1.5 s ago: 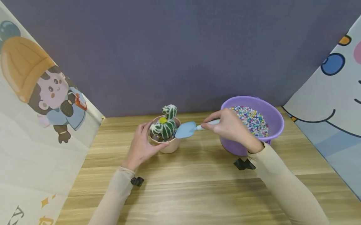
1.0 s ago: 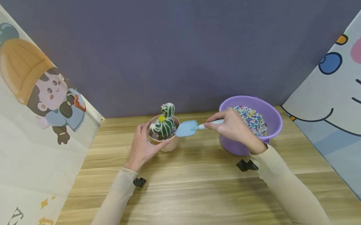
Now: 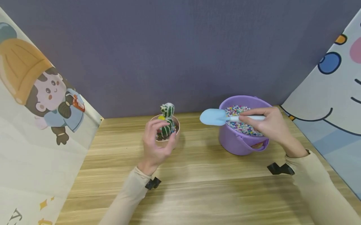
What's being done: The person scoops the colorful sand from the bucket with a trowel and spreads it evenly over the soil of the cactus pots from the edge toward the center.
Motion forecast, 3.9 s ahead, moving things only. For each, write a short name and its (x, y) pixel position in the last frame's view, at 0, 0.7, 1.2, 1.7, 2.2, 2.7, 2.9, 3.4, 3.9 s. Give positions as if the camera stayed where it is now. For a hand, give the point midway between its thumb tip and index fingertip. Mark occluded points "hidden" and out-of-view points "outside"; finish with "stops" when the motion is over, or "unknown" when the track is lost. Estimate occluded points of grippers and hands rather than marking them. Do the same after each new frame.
light blue trowel: (225, 118) (249, 113) (251, 119) (263, 123) (265, 122) (257, 121) (260, 122) stops
left hand: (172, 129) (208, 129) (220, 125) (229, 123) (229, 123) unknown
right hand: (244, 117) (268, 114) (267, 118) (280, 121) (282, 119) (272, 120) (277, 121) (281, 121) (281, 121)

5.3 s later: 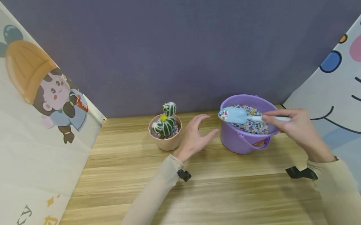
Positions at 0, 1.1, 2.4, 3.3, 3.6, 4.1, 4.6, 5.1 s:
light blue trowel: (247, 117) (227, 120) (206, 127) (194, 126) (193, 127) (191, 127) stops
left hand: (216, 124) (198, 131) (160, 140) (156, 133) (156, 133) (156, 135) (158, 137) (158, 134)
right hand: (267, 117) (245, 119) (220, 125) (204, 123) (201, 123) (200, 123) stops

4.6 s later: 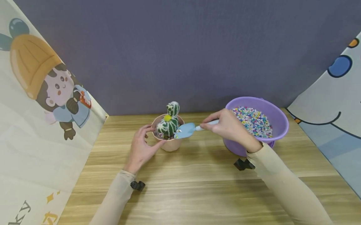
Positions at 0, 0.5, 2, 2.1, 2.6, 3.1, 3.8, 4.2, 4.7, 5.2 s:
light blue trowel: (194, 129) (193, 128) (194, 130) (194, 130) (196, 130) (206, 124) (230, 115) (244, 113) (258, 112) (260, 116)
left hand: (160, 137) (161, 133) (161, 134) (161, 133) (160, 133) (155, 124) (176, 121) (199, 125) (216, 123) (227, 122)
right hand: (203, 126) (201, 125) (205, 127) (205, 127) (207, 126) (219, 122) (248, 112) (263, 111) (277, 110) (278, 114)

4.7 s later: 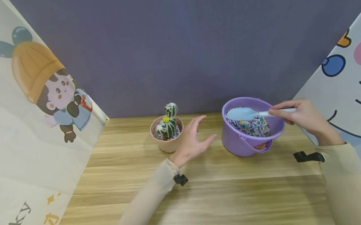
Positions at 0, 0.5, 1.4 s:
light blue trowel: (255, 114) (257, 118) (257, 122)
left hand: (213, 126) (224, 124) (234, 124)

